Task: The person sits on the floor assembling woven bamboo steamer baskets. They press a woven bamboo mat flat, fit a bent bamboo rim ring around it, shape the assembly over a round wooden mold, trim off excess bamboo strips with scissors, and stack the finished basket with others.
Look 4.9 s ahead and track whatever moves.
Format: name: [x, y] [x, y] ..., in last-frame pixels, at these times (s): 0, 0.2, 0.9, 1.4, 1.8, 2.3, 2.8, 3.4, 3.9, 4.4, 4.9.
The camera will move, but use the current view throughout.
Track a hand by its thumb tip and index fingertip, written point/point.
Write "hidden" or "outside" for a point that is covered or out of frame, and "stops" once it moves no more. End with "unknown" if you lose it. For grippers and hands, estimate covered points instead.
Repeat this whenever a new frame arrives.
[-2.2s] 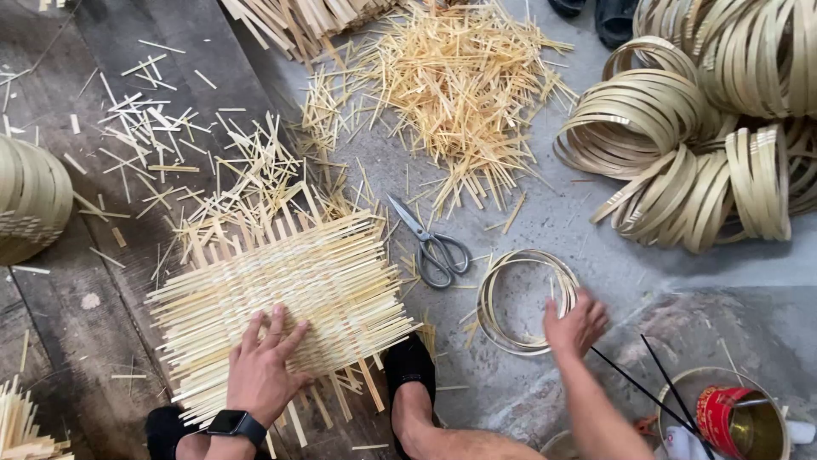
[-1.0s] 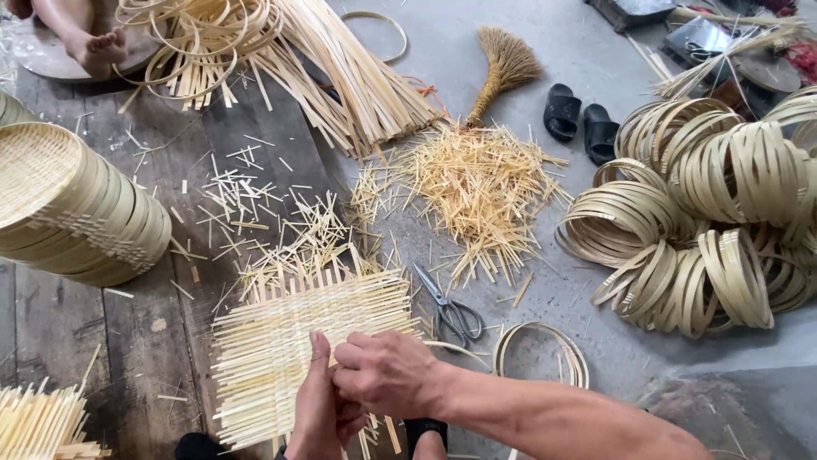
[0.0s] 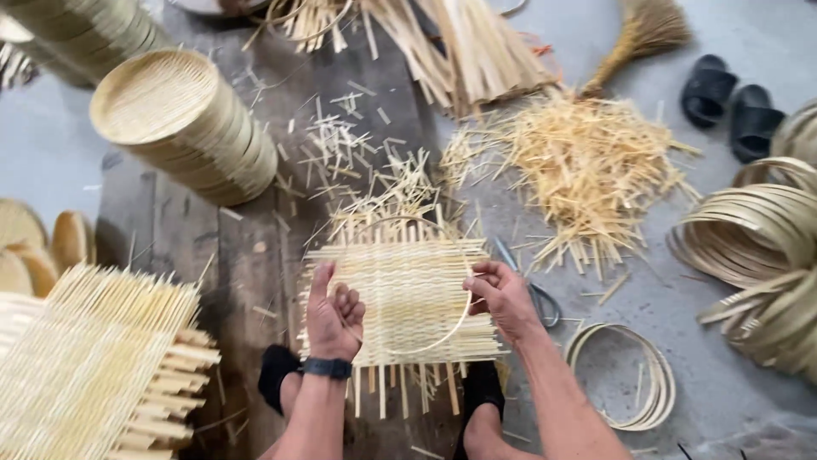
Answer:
bamboo rim ring: [402, 285] [405, 294] [401, 298] [405, 301] [403, 298] [400, 311] [410, 308] [404, 313] [391, 304] hidden hidden
metal scissors: [529, 286] [529, 286] [529, 286] [529, 286] [529, 286] [529, 286] [529, 286] [529, 286] [529, 286] [508, 273] [508, 315]
left hand: [319, 269]/[338, 272] [343, 285]/[342, 280] [345, 297]/[340, 296] [352, 304]/[344, 301] [349, 304]/[344, 303] [351, 289]/[343, 281] [387, 255]/[397, 252] [389, 250]/[386, 261] [393, 280]/[378, 265] [399, 344]/[410, 326] [424, 323]/[419, 266]
right hand: [471, 275]/[469, 271] [457, 286]/[460, 276] [451, 286]/[455, 277] [452, 288]/[458, 281] [453, 290]/[459, 284] [420, 303]/[434, 270] [392, 357]/[379, 313] [410, 257]/[417, 272] [569, 279]/[575, 276] [515, 304]/[524, 289] [510, 339]/[513, 329]

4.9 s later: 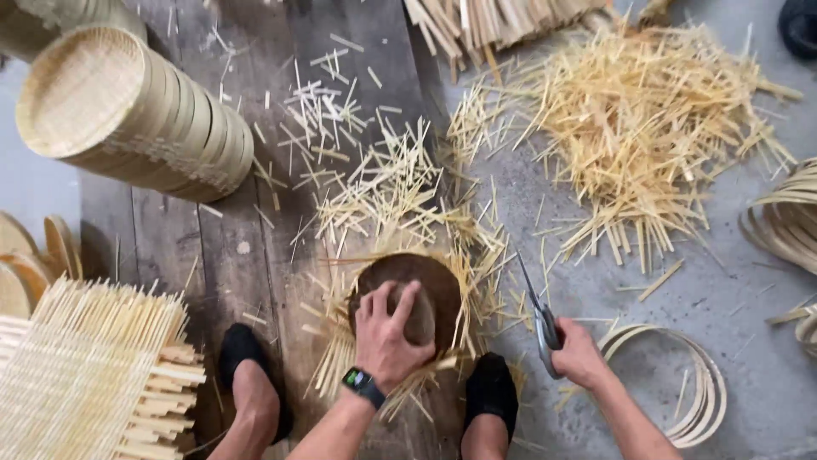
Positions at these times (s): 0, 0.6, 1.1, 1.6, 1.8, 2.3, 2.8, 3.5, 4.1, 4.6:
woven bamboo mat: [406, 313] [410, 316] [420, 322] [425, 330] [424, 331] [416, 325] [416, 326] [418, 320] [418, 327] [412, 332]
metal scissors: [543, 319] [508, 341] [519, 315] [521, 311] [518, 307] [509, 300] [511, 303] [489, 289] [491, 300] [498, 304]
round wooden mold: [408, 307] [414, 312] [423, 318] [430, 326] [428, 327] [422, 324] [421, 328] [420, 324] [418, 332] [411, 335]
left hand: [430, 345]/[423, 282] [446, 325]/[407, 279] [457, 331]/[414, 287] [450, 352]/[439, 297] [439, 356]/[443, 300] [448, 365]/[429, 291] [426, 365]/[428, 297] [433, 356]/[418, 295] [433, 364]/[422, 301] [428, 370]/[431, 302]
right hand: [543, 348]/[549, 333] [500, 369]/[533, 347] [531, 331]/[537, 328] [528, 310]/[540, 303] [532, 310]/[539, 305] [526, 302]/[531, 300] [526, 310]/[531, 300] [505, 309]/[514, 282] [512, 313]/[515, 290] [514, 310]/[519, 298]

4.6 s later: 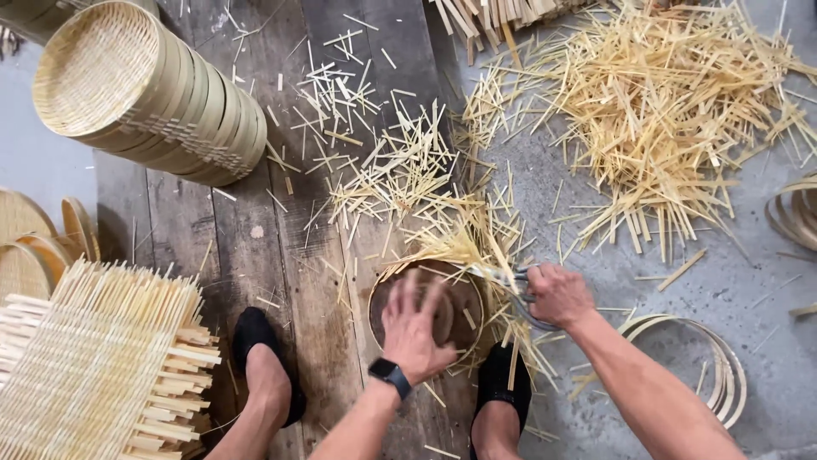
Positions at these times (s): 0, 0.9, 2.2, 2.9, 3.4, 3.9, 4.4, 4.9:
woven bamboo mat: [428, 310] [421, 313] [428, 320] [443, 320] [439, 326] [438, 299] [435, 305] [457, 282]
bamboo rim ring: [426, 316] [420, 313] [428, 320] [443, 320] [439, 326] [438, 299] [435, 305] [458, 282]
metal scissors: [514, 284] [519, 302] [574, 257] [580, 264] stops
round wooden mold: [426, 313] [421, 311] [428, 320] [443, 321] [439, 326] [436, 295] [435, 302] [471, 311]
left hand: [444, 348]/[447, 280] [447, 341]/[428, 274] [437, 307]/[421, 268] [448, 261]/[439, 260] [389, 315]/[387, 314] [397, 328]/[406, 326] [420, 346]/[411, 331] [442, 304]/[437, 277]
right hand: [531, 291]/[536, 279] [525, 305]/[525, 281] [560, 272]/[598, 266] [487, 298]/[493, 302] [490, 327]/[493, 325] [489, 326]/[483, 331] [479, 334]/[476, 331] [457, 326]/[483, 288]

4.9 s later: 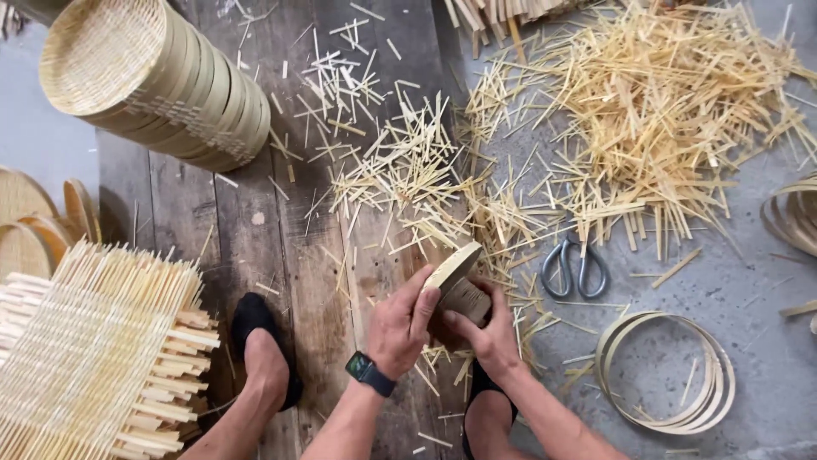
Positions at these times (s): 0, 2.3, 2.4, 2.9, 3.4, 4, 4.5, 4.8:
woven bamboo mat: [449, 272] [49, 52] stops
bamboo rim ring: [449, 272] [51, 55] stops
round wooden mold: [462, 302] hidden [445, 297] [389, 293] [397, 292] [380, 293] hidden hidden
woven bamboo mat: [96, 355] [96, 355] [96, 355] [76, 393] [94, 374] [199, 344] [398, 304] [396, 288]
left hand: [433, 293]/[429, 267] [330, 204]/[317, 195] [398, 268]/[394, 282] [203, 342]/[217, 315] [191, 340]/[200, 323] [292, 322]/[320, 330] [426, 365]/[440, 314] [403, 351]/[423, 291]

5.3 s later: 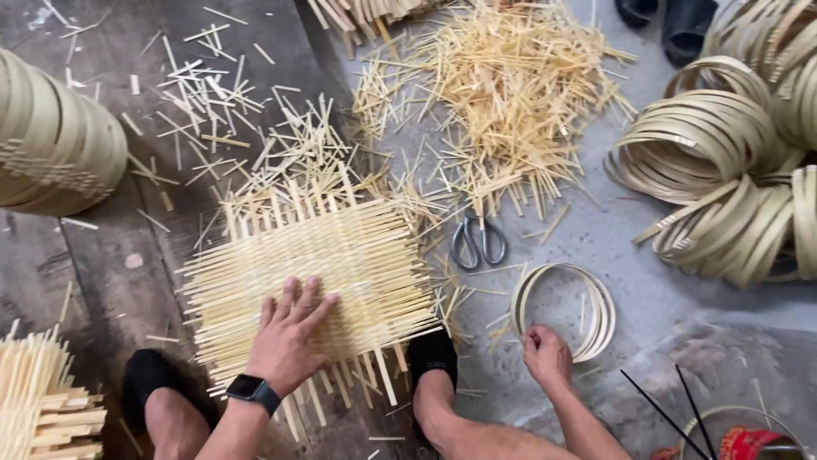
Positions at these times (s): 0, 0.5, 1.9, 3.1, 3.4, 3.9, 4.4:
bamboo rim ring: [563, 313] [563, 313] [610, 308] [592, 426] outside [352, 315] [344, 344]
left hand: [329, 360]/[337, 290] [332, 359]/[338, 285] [348, 346]/[345, 272] [483, 267]/[499, 267] [378, 244]/[405, 322] [230, 292]/[264, 286] [246, 268]/[256, 298]
right hand: [526, 333]/[531, 331] [551, 329]/[560, 313] [683, 289]/[694, 271] [537, 286]/[541, 268] [412, 344]/[417, 327] [457, 205]/[426, 213] [421, 248]/[400, 251]

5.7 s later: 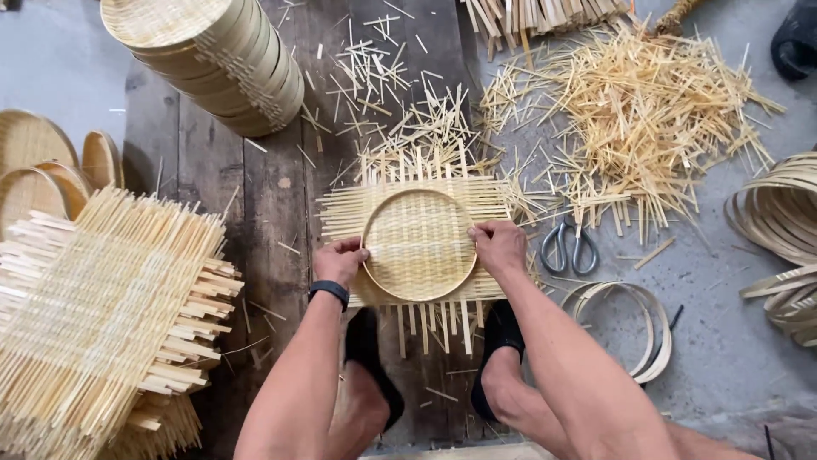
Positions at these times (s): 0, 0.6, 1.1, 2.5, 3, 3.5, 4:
metal scissors: [568, 240] [568, 240] [568, 240] [568, 240] [568, 240] [543, 242] [551, 279]
round wooden mold: hidden hidden hidden hidden [438, 229] [432, 250] [431, 242]
left hand: [365, 252]/[361, 243] [368, 245]/[365, 245] [368, 241]/[363, 237] [416, 195]/[404, 203] [434, 269]/[441, 248] [429, 279]/[443, 239] [452, 271]/[460, 241]
right hand: [472, 231]/[478, 228] [475, 232]/[482, 228] [473, 230]/[480, 227] [471, 174]/[464, 176] [579, 260]/[581, 266] [536, 265]/[557, 256] [531, 291]/[535, 304]

